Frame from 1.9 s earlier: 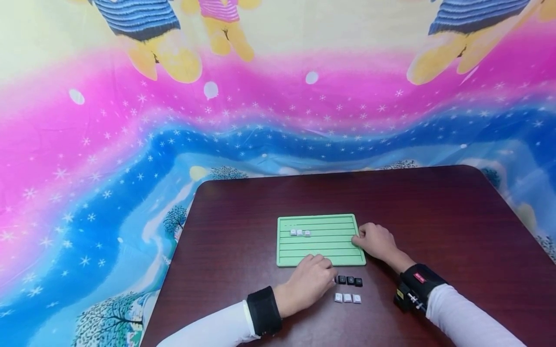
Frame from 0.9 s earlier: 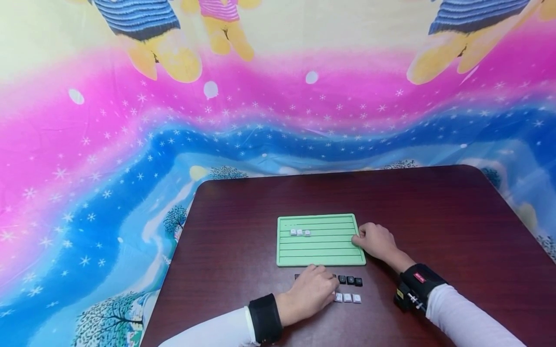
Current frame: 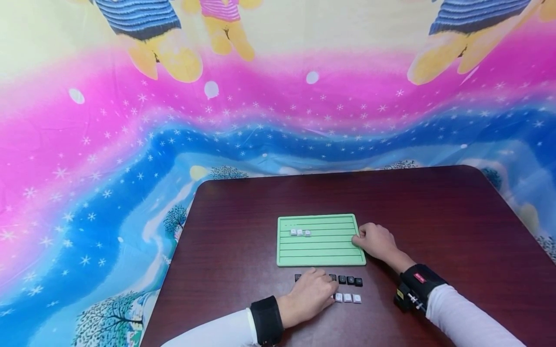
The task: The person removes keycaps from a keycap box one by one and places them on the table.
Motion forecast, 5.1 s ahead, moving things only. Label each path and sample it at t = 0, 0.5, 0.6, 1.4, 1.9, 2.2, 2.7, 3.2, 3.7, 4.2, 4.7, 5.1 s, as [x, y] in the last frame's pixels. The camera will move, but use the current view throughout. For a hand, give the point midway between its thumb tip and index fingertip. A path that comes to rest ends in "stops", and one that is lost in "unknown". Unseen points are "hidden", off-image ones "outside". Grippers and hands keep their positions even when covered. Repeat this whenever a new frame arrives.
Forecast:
left hand: [337, 298] [338, 296] [339, 294] [339, 271] [334, 254] [325, 245] [316, 231] stops

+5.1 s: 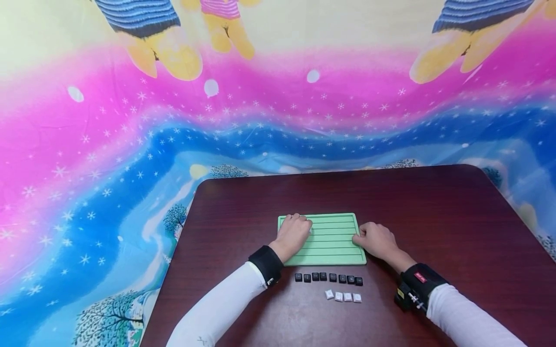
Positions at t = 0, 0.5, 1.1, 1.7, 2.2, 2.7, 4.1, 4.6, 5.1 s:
white keycap: [311, 231] [311, 232] hidden hidden [313, 243] [316, 246] [323, 277] [324, 288] [324, 295]
left hand: [313, 231] [312, 231] [313, 233] [311, 238] [315, 243] [319, 246] [326, 278] [326, 288] [325, 295]

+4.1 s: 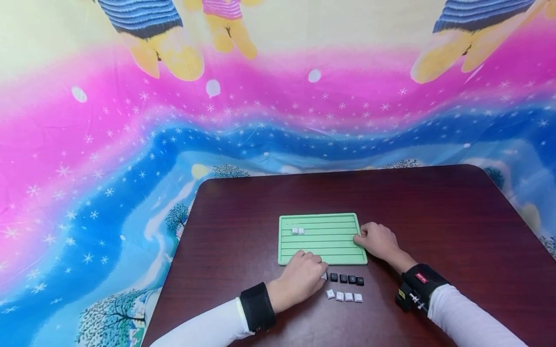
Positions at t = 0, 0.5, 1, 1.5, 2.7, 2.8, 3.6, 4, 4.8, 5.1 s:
white keycap: [324, 277] [326, 288] [326, 294] [325, 296] [321, 294] stops
left hand: [327, 277] [327, 287] [326, 295] [325, 295] [321, 271] [319, 267] [311, 247] [307, 240] [304, 231] [304, 229]

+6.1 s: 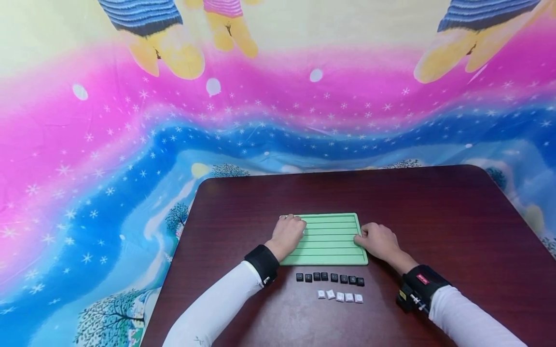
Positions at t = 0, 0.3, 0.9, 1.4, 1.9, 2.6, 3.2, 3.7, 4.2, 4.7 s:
white keycap: [304, 232] [305, 232] [307, 233] [307, 236] [309, 239] [312, 250] [314, 257] [317, 265] [319, 278] [315, 290]
left hand: [305, 231] [306, 232] [308, 231] [308, 235] [311, 239] [317, 250] [319, 257] [320, 267] [323, 280] [318, 289]

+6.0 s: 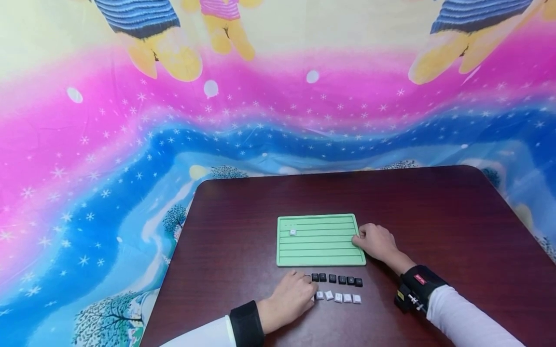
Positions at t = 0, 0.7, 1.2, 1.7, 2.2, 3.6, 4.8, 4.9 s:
left hand: [316, 298] [317, 287] [313, 274] [308, 262] [306, 252] [297, 237] stops

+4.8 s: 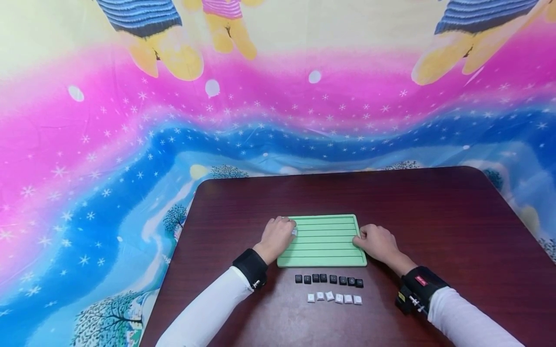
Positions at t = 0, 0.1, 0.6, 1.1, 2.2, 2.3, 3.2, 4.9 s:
white keycap: [295, 232] [295, 232] [294, 233] [294, 231] [294, 235] [294, 236] [297, 247] [299, 261]
left hand: [296, 233] [296, 233] [294, 234] [295, 232] [296, 238] [296, 238] [300, 248] [301, 264]

